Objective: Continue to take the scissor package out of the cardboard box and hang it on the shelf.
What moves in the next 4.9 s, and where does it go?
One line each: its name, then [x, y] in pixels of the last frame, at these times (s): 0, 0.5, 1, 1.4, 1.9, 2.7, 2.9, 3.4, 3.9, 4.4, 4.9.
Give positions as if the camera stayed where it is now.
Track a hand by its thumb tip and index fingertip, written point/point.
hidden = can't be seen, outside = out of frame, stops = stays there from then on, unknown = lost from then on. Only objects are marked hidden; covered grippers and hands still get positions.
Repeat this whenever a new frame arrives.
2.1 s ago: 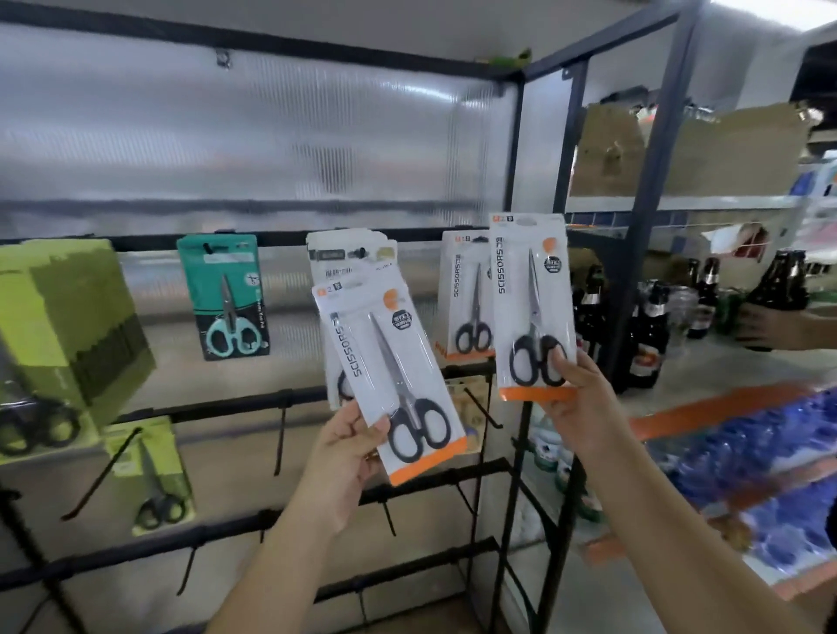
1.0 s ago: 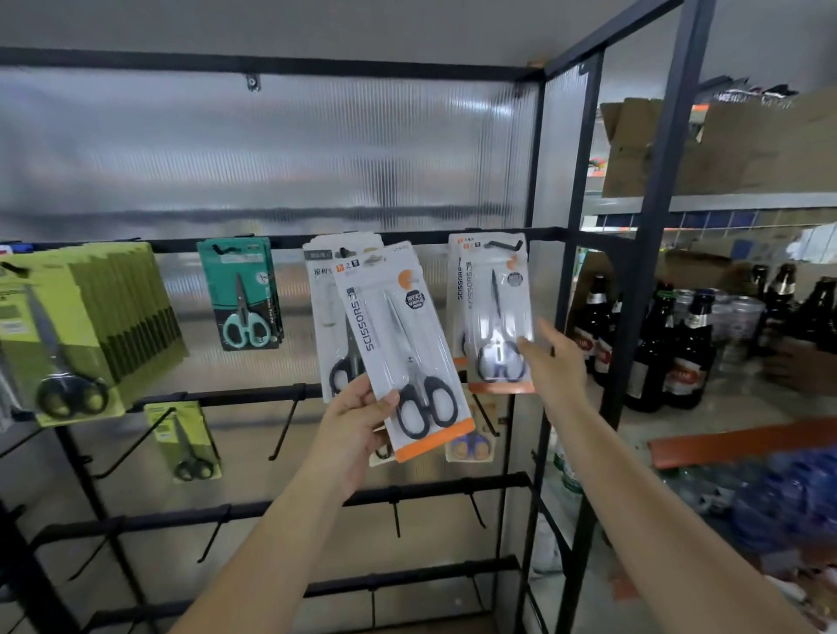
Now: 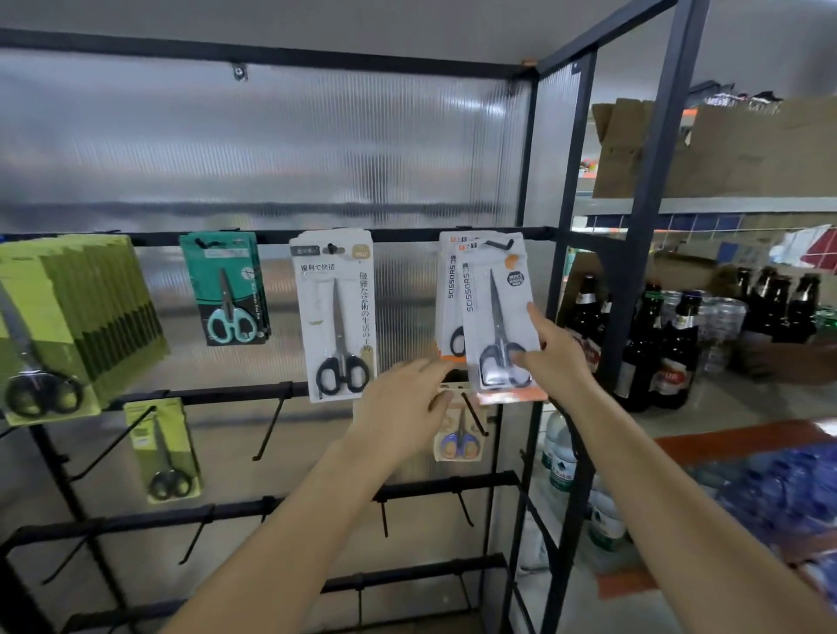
white and orange scissors package: [500, 319] [478, 306] stops
teal scissors package: hidden hidden outside outside outside outside outside outside outside outside [190, 619]
small cream scissors package: hidden hidden hidden hidden hidden hidden hidden hidden outside outside [205, 535]
left hand: [453, 381]/[460, 349] [348, 436]/[352, 407] outside/[170, 632] outside outside outside outside outside outside outside outside
right hand: [509, 354]/[527, 303] [379, 422]/[375, 395] outside outside outside outside outside outside outside outside outside

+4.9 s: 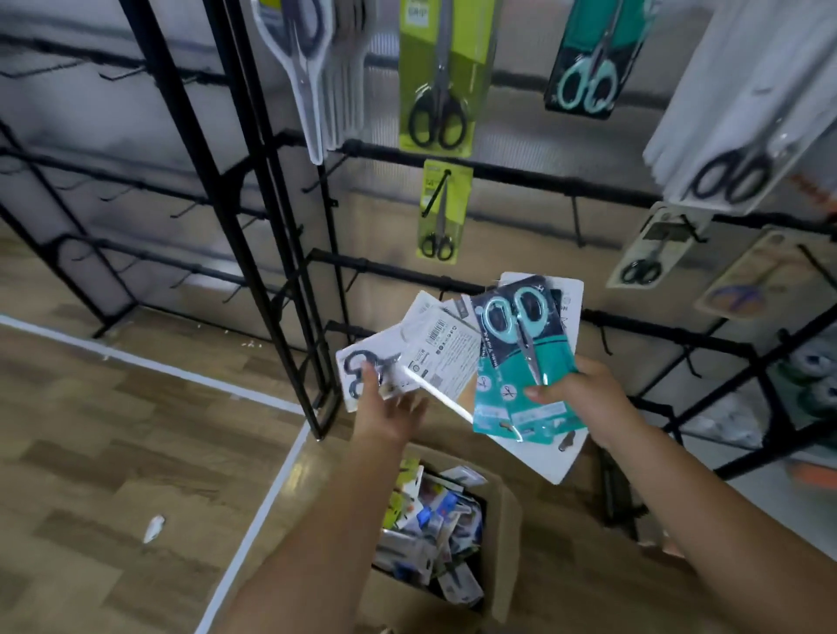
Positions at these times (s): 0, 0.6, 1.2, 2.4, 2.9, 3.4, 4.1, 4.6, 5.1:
teal scissors package: [530, 356] [663, 258] [593, 235] [683, 237] [636, 169] [734, 28] outside outside outside
teal scissors package: [494, 399] [566, 291] [491, 261] [508, 215] [460, 202] [447, 169] [444, 167] [442, 139] [497, 167]
small cream scissors package: [562, 298] [716, 204] [602, 162] [549, 125] [483, 113] [480, 99] [475, 94] [481, 60] [522, 60]
white Japanese-label scissors package: [379, 363] [370, 272] [547, 362] [514, 347] [526, 321] [498, 292] [491, 299] [499, 284] [510, 313]
white Japanese-label scissors package: [425, 309] [512, 161] [459, 132] [422, 109] [358, 146] [331, 81] [326, 77] [309, 38] [377, 21]
white Japanese-label scissors package: [458, 373] [568, 252] [478, 238] [470, 188] [431, 209] [404, 158] [394, 152] [384, 123] [427, 119]
left hand: [371, 357]/[402, 368] [338, 250]/[337, 240] [415, 234]/[472, 211] [524, 246]/[509, 225] [504, 228]/[479, 209] [483, 193]/[451, 168] [476, 197]/[456, 176] [484, 167]/[459, 147] [474, 155]/[465, 140]
right hand: [520, 396]/[530, 372] [603, 306]/[612, 277] [530, 276]/[563, 237] [628, 271]/[610, 200] [604, 212]/[596, 219] [706, 20]/outside outside [526, 111]/[534, 97] [547, 189]/[570, 171]

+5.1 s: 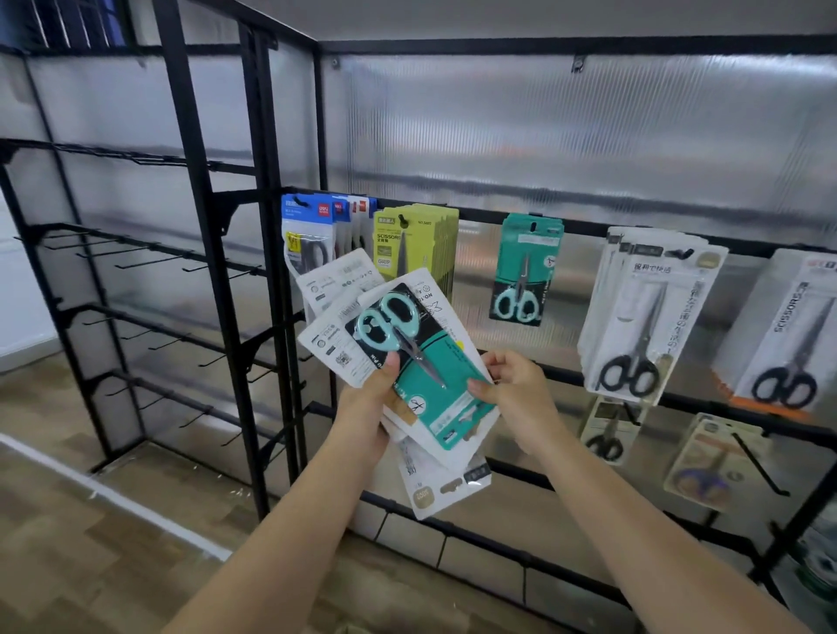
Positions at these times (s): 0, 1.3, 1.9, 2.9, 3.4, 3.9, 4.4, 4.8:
teal scissors package: [421, 363] [455, 360] [456, 370] [455, 355] [501, 318] [525, 271] stops
small cream scissors package: [434, 301] [392, 382] [401, 382] [414, 395] [417, 387] [404, 368] [390, 355] [397, 343]
white Japanese-label scissors package: [442, 481] [424, 502] [427, 506] [449, 513] [437, 503] [423, 477] [424, 466] [421, 469]
white Japanese-label scissors package: [340, 280] [337, 287] [333, 297] [334, 319] [341, 298] [325, 291] [306, 283] [301, 277]
white Japanese-label scissors package: [348, 345] [340, 352] [336, 360] [347, 381] [349, 362] [336, 352] [320, 342] [333, 353]
left hand: [399, 358]/[401, 343] [397, 378]/[396, 359] [390, 382]/[391, 359] [401, 397]/[401, 376] [405, 386]/[396, 364] [391, 373]/[385, 351] [380, 358]/[374, 339] [369, 337]/[370, 330]
right hand: [462, 381]/[476, 369] [458, 373]/[455, 362] [466, 346]/[497, 304] [506, 320]/[512, 312] [500, 318]/[551, 265] [528, 268]/[564, 216] [527, 289]/[562, 245] [429, 374]/[440, 360]

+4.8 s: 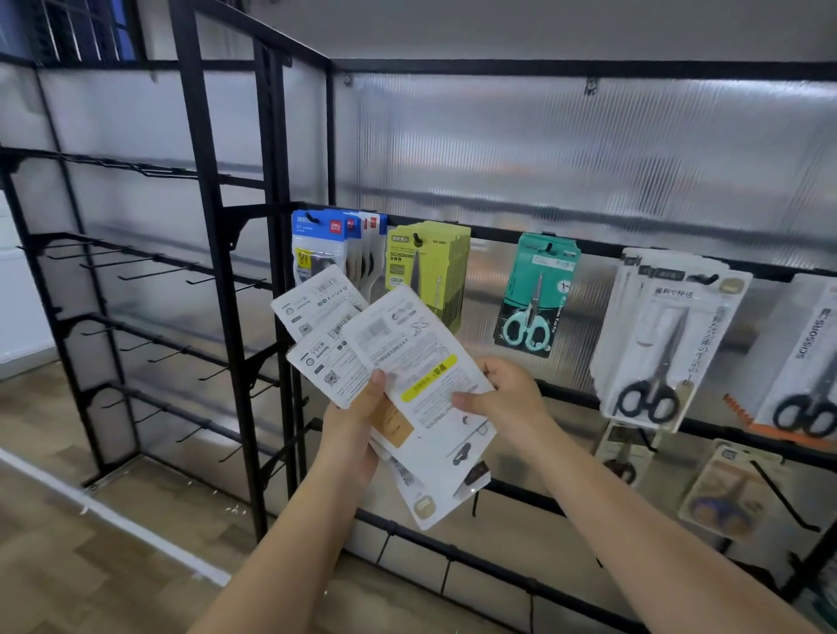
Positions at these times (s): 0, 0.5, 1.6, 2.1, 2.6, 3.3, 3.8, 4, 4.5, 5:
small cream scissors package: [417, 370] [467, 367] [623, 522] [659, 506] [639, 497] [644, 490] [644, 467] stops
white Japanese-label scissors package: [438, 501] [415, 539] [458, 619] [498, 602] [498, 599] [475, 603] [486, 596] [479, 589] [407, 404] [426, 393]
white Japanese-label scissors package: [315, 298] [359, 295] [405, 392] [430, 397] [427, 402] [401, 402] [398, 386] [402, 366] [514, 473] [466, 548]
white Japanese-label scissors package: [347, 376] [393, 422] [439, 506] [465, 500] [462, 502] [440, 503] [447, 489] [445, 479] [439, 489] [410, 524]
left hand: [385, 361]/[384, 352] [390, 383]/[398, 377] [445, 488]/[438, 471] [474, 483]/[460, 465] [467, 487]/[462, 470] [445, 485]/[438, 472] [454, 469]/[440, 457] [472, 474]/[443, 446] [443, 430]/[443, 402] [390, 402]/[435, 382]
right hand: [445, 400]/[457, 384] [519, 353]/[512, 354] [639, 522]/[639, 471] [679, 501]/[666, 452] [652, 496]/[636, 455] [659, 477]/[653, 451] [508, 495]/[509, 500] [481, 523]/[489, 494] [603, 398]/[522, 411] [453, 469]/[443, 448]

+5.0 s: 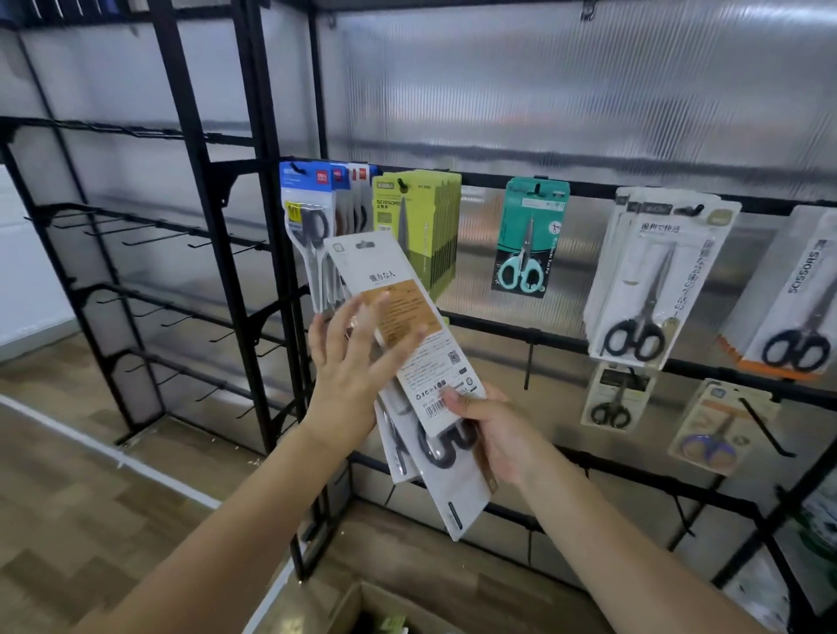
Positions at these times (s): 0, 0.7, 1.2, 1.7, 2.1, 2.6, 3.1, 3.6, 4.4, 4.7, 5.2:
white Japanese-label scissors package: [405, 329] [454, 295] [429, 324] [425, 347] [525, 351] [702, 305] [701, 299] [637, 266] stops
white Japanese-label scissors package: [447, 471] [404, 381] [379, 361] [366, 357] [423, 360] [532, 353] [537, 362] [535, 365] [518, 357] [513, 356] [475, 378]
white Japanese-label scissors package: [396, 451] [340, 302] [293, 283] [301, 281] [364, 269] [479, 252] [482, 262] [477, 280] [440, 305] [432, 304] [408, 323]
left hand: [372, 339]/[413, 318] [433, 405]/[445, 382] [412, 405]/[403, 366] [418, 414]/[421, 373] [458, 408]/[459, 379] [568, 405]/[562, 372] [575, 415]/[566, 378] [563, 422]/[557, 380] [524, 404]/[528, 376] [519, 409]/[523, 376] [479, 441]/[480, 407]
right hand: [434, 400]/[428, 385] [471, 357]/[473, 348] [460, 386]/[461, 350] [418, 432]/[441, 357] [525, 416]/[565, 358] [679, 373]/[734, 320] [681, 386]/[713, 336] [567, 410]/[562, 436] [540, 437]/[537, 438] [538, 439]/[539, 428] [489, 453]/[492, 445]

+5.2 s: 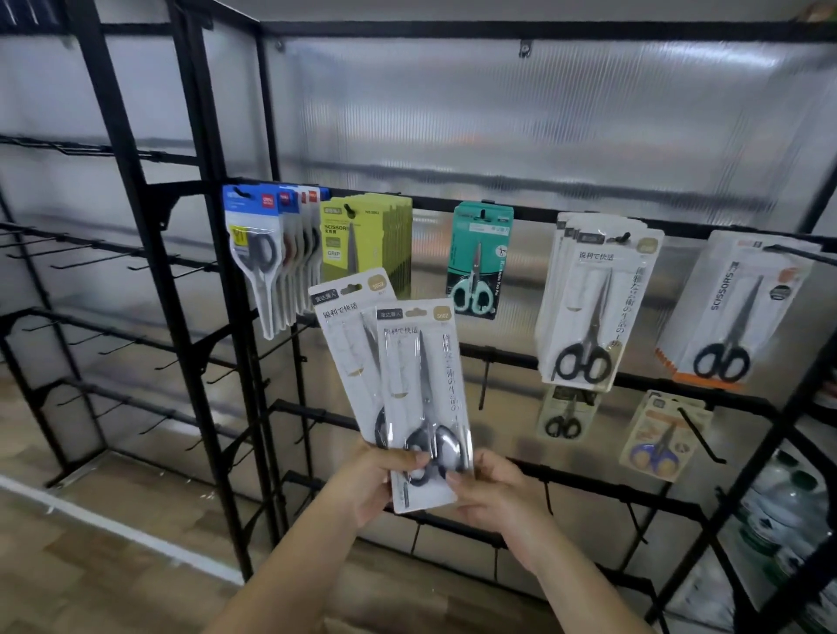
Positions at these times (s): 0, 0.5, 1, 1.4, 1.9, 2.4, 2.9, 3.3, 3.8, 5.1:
white Japanese-label scissors package: [425, 404] [559, 348] [620, 326] [627, 325] [634, 325] [634, 321] [624, 324] [623, 332] [617, 332] [563, 285]
white Japanese-label scissors package: [356, 350] [412, 367] [455, 384] [450, 379] [454, 372] [457, 372] [457, 368] [459, 370] [451, 371] [599, 332]
left hand: [429, 471]/[432, 432] [436, 462]/[435, 421] [460, 454]/[457, 404] [455, 453]/[454, 402] [459, 443]/[457, 396] [461, 441]/[460, 394] [460, 438]/[458, 391] [464, 441]/[464, 392] [456, 441]/[456, 393] [509, 388]/[515, 357]
right hand: [441, 481]/[444, 471] [556, 420]/[564, 405] [629, 391]/[676, 354] [649, 373]/[689, 342] [652, 374]/[684, 351] [650, 364]/[686, 335] [644, 366]/[675, 338] [636, 385]/[657, 353] [622, 400]/[629, 397] [607, 363]/[649, 302]

